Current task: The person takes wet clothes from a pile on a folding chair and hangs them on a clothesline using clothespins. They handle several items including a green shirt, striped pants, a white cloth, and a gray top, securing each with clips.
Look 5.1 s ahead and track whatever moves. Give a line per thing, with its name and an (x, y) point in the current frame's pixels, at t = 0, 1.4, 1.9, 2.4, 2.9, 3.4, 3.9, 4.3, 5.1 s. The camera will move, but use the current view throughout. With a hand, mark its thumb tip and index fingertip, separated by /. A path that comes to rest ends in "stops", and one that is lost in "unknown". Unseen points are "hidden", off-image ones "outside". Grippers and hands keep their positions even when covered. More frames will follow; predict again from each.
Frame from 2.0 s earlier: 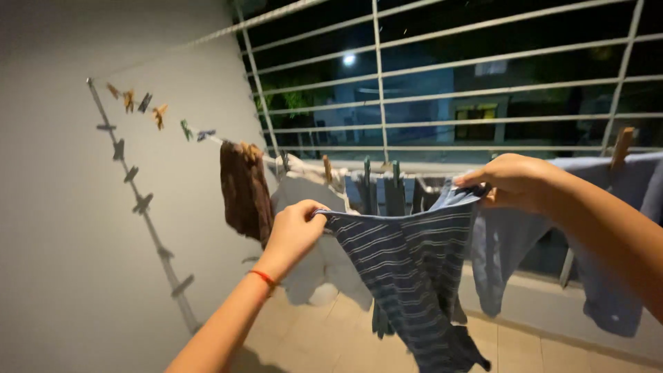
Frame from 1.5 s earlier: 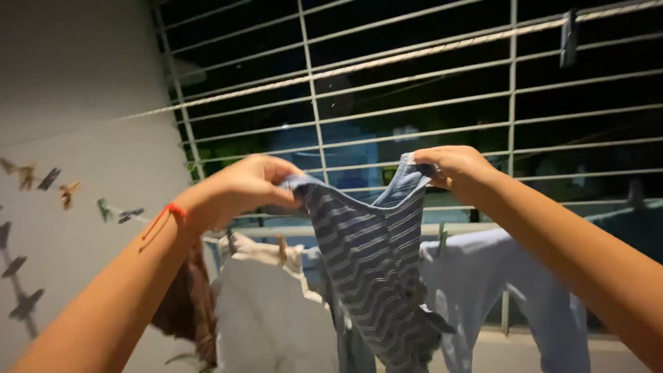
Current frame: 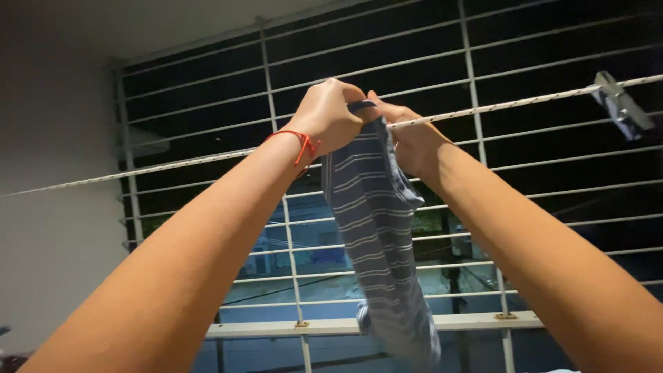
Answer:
blue striped baby garment: (381, 228) (390, 265) (394, 270) (390, 267) (391, 269) (393, 270) (395, 268) (395, 263) (395, 259)
left hand: (377, 110)/(368, 120) (385, 177)/(386, 177) (388, 181)/(368, 179) (400, 198)/(389, 184) (401, 202)/(398, 185) (403, 205)/(396, 196) (391, 187)/(391, 187) (389, 178)/(382, 181) (384, 187)/(374, 182)
right hand: (372, 105)/(357, 124) (406, 181)/(408, 175) (402, 183)/(403, 181) (406, 190)/(402, 185) (402, 196)/(404, 182) (403, 202)/(399, 191) (412, 203)/(404, 202) (401, 192)/(393, 156) (395, 192)/(389, 179)

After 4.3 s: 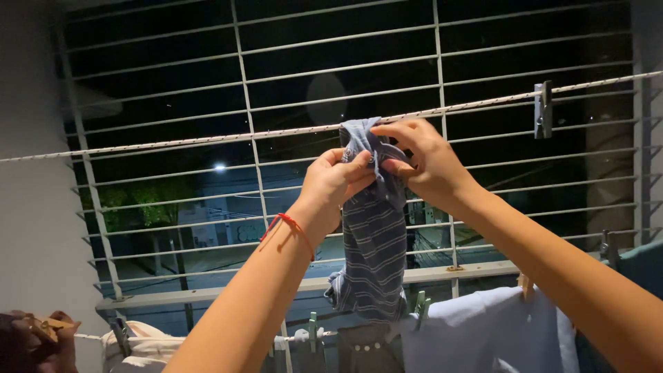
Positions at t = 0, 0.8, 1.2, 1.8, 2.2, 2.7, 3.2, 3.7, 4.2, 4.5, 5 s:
left hand: (370, 148)/(360, 151) (364, 157)/(353, 152) (364, 155)/(356, 150) (360, 161)/(353, 156) (360, 157)/(354, 158) (346, 157)/(354, 163) (352, 160)/(354, 158) (349, 167)/(351, 150) (339, 160)/(342, 146) (339, 160)/(341, 143) (342, 160)/(347, 140)
right hand: (381, 162)/(374, 126) (374, 161)/(369, 149) (377, 166)/(369, 151) (376, 167)/(367, 159) (378, 169)/(369, 165) (387, 173)/(379, 171) (374, 179)/(366, 171) (363, 147)/(356, 152) (363, 161)/(357, 155) (357, 151)/(353, 141) (358, 144)/(345, 129)

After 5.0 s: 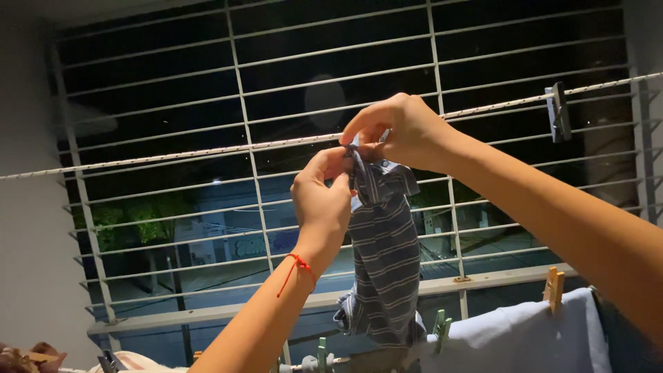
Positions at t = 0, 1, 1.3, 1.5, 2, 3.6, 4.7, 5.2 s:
blue striped baby garment: (384, 243) (377, 237) (380, 236) (403, 221) (356, 246) (402, 257) stops
left hand: (344, 173)/(349, 152) (335, 126)/(356, 137) (347, 91)/(358, 106) (366, 129)/(352, 154) (300, 181)/(284, 185) (334, 215)/(317, 216) outside outside
right hand: (361, 156)/(346, 142) (386, 119)/(375, 116) (387, 103)/(385, 122) (402, 49)/(412, 76) (398, 169)/(411, 174) unknown

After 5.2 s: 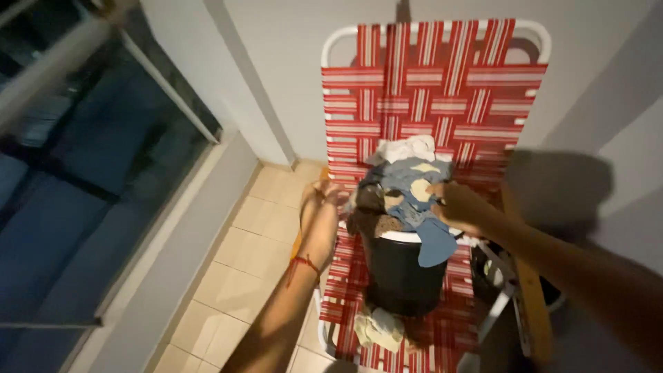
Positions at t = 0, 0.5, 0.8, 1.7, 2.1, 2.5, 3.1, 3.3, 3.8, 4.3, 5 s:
white cloth: (397, 151) (397, 151) (397, 151) (381, 149) (357, 175) (328, 180) hidden hidden hidden hidden hidden
white cloth: (421, 146) (421, 146) (421, 146) (413, 131) (411, 126) (359, 127) hidden hidden hidden hidden hidden
left hand: (335, 179)/(333, 175) (365, 154)/(371, 157) (359, 163)/(363, 157) (379, 124)/(371, 128) (342, 144)/(347, 142) (295, 127)/(301, 150) unknown
right hand: (431, 202)/(425, 194) (426, 160)/(426, 145) (424, 150)/(429, 151) (402, 142)/(407, 130) (417, 119)/(416, 116) (367, 82)/(359, 84) unknown

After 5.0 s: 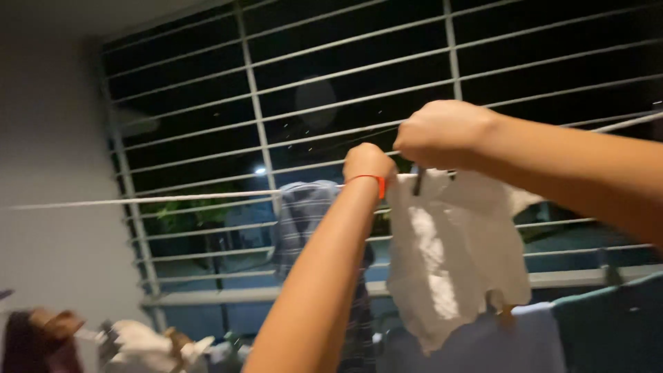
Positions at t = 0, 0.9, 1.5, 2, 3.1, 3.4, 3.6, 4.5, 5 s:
white cloth: (430, 259) (398, 217) stops
white cloth: (497, 238) (263, 295) outside outside outside (56, 299) (134, 271) (277, 257) (272, 261)
gray clothespin: (417, 179) hidden hidden hidden hidden hidden hidden (198, 185) (198, 185)
dark blue clothespin: hidden outside outside outside (43, 232) (74, 204) (134, 183) (211, 201) (201, 200)
left hand: (387, 167)/(378, 166) (238, 235)/(245, 239) outside outside outside (12, 217)/(22, 219) (75, 184)/(91, 192) (246, 188)/(244, 188) (224, 172)/(228, 180)
right hand: (416, 152)/(427, 158) (218, 175)/(212, 159) outside outside/(4, 292) (59, 241)/(68, 228) (106, 183)/(119, 174) (168, 157)/(175, 147) (236, 178)/(224, 178) (219, 195)/(226, 165)

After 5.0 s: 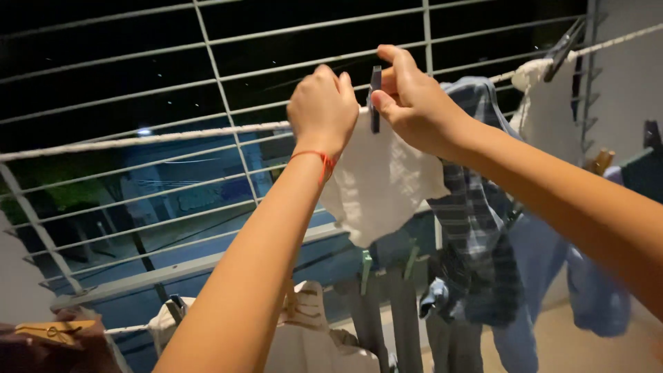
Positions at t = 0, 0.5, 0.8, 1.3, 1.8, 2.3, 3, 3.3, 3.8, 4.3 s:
white cloth: (378, 181) (398, 178) (398, 178) hidden hidden hidden hidden hidden hidden hidden
dark blue clothespin: (375, 99) (412, 114) hidden hidden hidden hidden hidden hidden hidden hidden
left hand: (345, 77)/(334, 91) (581, 255)/(584, 249) outside outside outside outside outside outside outside outside
right hand: (376, 97)/(377, 61) (634, 259)/(606, 230) outside outside outside outside outside outside outside outside

